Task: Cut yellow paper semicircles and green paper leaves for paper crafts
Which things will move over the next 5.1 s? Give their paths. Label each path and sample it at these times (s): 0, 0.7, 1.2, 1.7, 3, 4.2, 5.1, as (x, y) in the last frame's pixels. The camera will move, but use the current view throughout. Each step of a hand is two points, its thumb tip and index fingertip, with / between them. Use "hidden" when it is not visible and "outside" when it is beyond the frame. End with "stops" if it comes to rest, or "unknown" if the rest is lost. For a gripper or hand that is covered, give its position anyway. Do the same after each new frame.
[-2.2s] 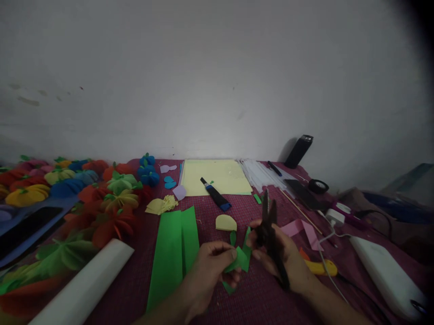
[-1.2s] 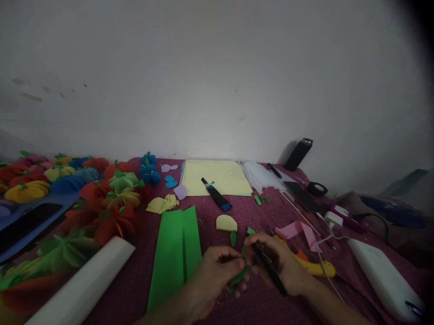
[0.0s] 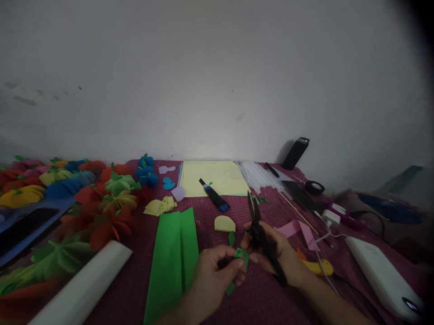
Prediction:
left hand: (245, 261)/(246, 269) (250, 266)/(248, 282) (250, 272)/(246, 274) (240, 261)/(243, 265) (238, 259)/(233, 250) (243, 262)/(244, 266) (242, 271)/(246, 257)
right hand: (249, 257)/(246, 230) (246, 265)/(240, 241) (245, 262)/(240, 239) (244, 262)/(240, 238) (246, 262)/(245, 238) (245, 265)/(243, 237) (248, 259)/(241, 237)

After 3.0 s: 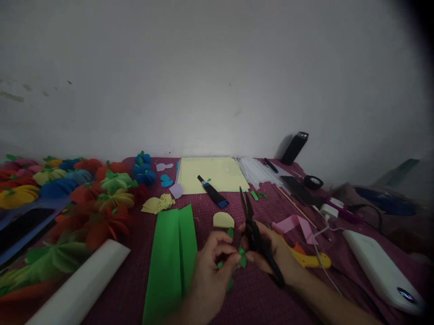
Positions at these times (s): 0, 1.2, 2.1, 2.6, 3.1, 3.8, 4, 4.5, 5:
black scissors: (255, 237) (255, 238) (252, 234) (247, 246) (243, 246) (236, 257) stops
small folded green paper piece: (242, 258) (243, 253) (245, 261) (242, 263) (215, 233) (214, 237) stops
left hand: (237, 255)/(232, 246) (242, 258)/(243, 262) (241, 267)/(245, 254) (235, 261)/(240, 261) (213, 224)/(211, 229) stops
right hand: (245, 258)/(243, 235) (244, 261)/(241, 234) (247, 256)/(240, 233) (248, 266)/(235, 240) (244, 271)/(231, 249) (235, 284)/(233, 272) (233, 279)/(233, 273) (233, 278)/(233, 274) (236, 281)/(233, 274)

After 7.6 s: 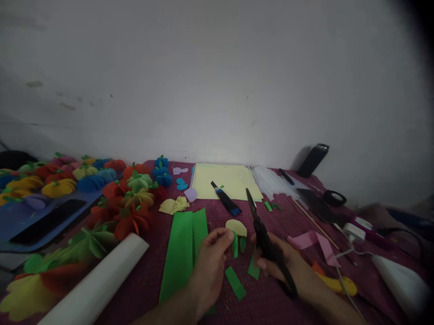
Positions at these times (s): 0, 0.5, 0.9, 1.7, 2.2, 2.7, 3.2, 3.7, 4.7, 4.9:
black scissors: (265, 243) (263, 243) (263, 243) (270, 238) (274, 239) (262, 225) (258, 226) (257, 233) (272, 221) (271, 225)
small folded green paper piece: (235, 244) (250, 258) (250, 257) (255, 254) (245, 245) (240, 240) (244, 243) (245, 249) (238, 232) (241, 234)
left hand: (233, 233)/(232, 236) (248, 247)/(247, 252) (249, 249)/(248, 254) (256, 256)/(255, 254) (244, 241)/(244, 249) (240, 236)/(239, 239) (239, 238)/(239, 235) (238, 243)/(242, 243) (229, 227)/(228, 234) (230, 228)/(230, 235)
right hand: (256, 262)/(255, 247) (252, 265)/(252, 240) (252, 262)/(251, 239) (255, 249)/(261, 230) (260, 249)/(262, 231) (248, 246)/(253, 223) (249, 243)/(250, 224) (247, 254)/(247, 231) (255, 237)/(261, 219) (253, 242)/(261, 220)

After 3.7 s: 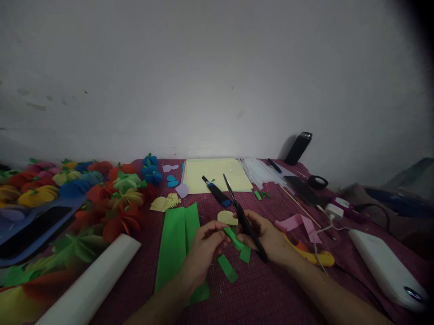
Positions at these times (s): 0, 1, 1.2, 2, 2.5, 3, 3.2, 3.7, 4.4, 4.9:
black scissors: (244, 221) (258, 208) (256, 212) (258, 217) (254, 221) (261, 217) (262, 216) (254, 214) (256, 211) (252, 213)
small folded green paper piece: (233, 237) (227, 222) (229, 224) (228, 229) (230, 232) (232, 231) (233, 231) (233, 228) (232, 229) (230, 225)
left hand: (227, 232)/(231, 232) (217, 218)/(217, 225) (219, 220)/(219, 226) (232, 231)/(225, 223) (232, 234)/(231, 235) (231, 234)/(229, 235) (231, 234)/(228, 236) (229, 229)/(218, 217) (228, 229)/(219, 218) (219, 220)/(214, 212)
right hand: (236, 241)/(235, 220) (242, 225)/(248, 207) (241, 230)/(248, 209) (238, 233)/(247, 212) (238, 238)/(244, 217) (241, 233)/(249, 212) (241, 235)/(250, 212) (237, 235)/(246, 212) (238, 234)/(245, 212) (236, 234)/(243, 214)

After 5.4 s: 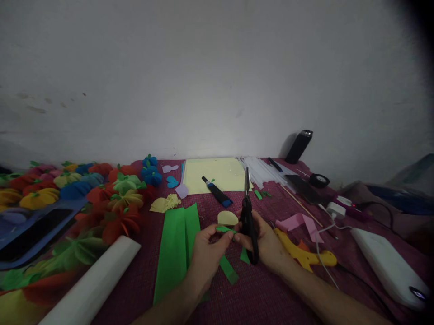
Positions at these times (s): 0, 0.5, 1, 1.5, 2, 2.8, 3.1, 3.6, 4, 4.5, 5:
black scissors: (249, 218) (250, 216) (250, 223) (234, 249) stops
small folded green paper piece: (226, 230) (226, 228) (208, 215) (198, 213) (201, 214) stops
left hand: (234, 233)/(233, 235) (232, 230)/(230, 236) (213, 215)/(211, 223) (204, 212)/(202, 218) (208, 214)/(206, 220) stops
right hand: (232, 239)/(239, 218) (234, 236)/(241, 217) (241, 238)/(234, 220) (232, 271)/(224, 253) (229, 265)/(222, 248) (229, 270)/(222, 257) (229, 264)/(223, 253) (230, 263)/(222, 246) (230, 265)/(222, 249) (228, 260)/(222, 250) (229, 262)/(224, 254)

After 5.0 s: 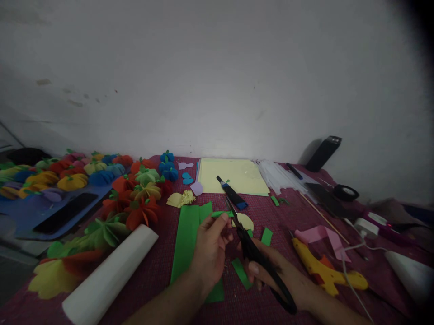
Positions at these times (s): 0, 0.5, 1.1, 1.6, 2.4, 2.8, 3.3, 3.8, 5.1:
black scissors: (252, 250) (256, 247) (259, 245) (260, 249) (259, 244) (254, 253) (251, 251) (252, 252) (251, 247)
left hand: (229, 214)/(228, 220) (227, 213)/(227, 220) (229, 213)/(230, 214) (227, 210)/(222, 214) (225, 210)/(222, 213) (223, 210)/(222, 217) stops
right hand: (249, 265)/(241, 256) (261, 270)/(241, 245) (265, 267)/(245, 251) (266, 273)/(249, 258) (261, 264)/(248, 252) (254, 276)/(244, 259) (248, 268)/(246, 263) (251, 272)/(239, 252) (248, 262)/(239, 246)

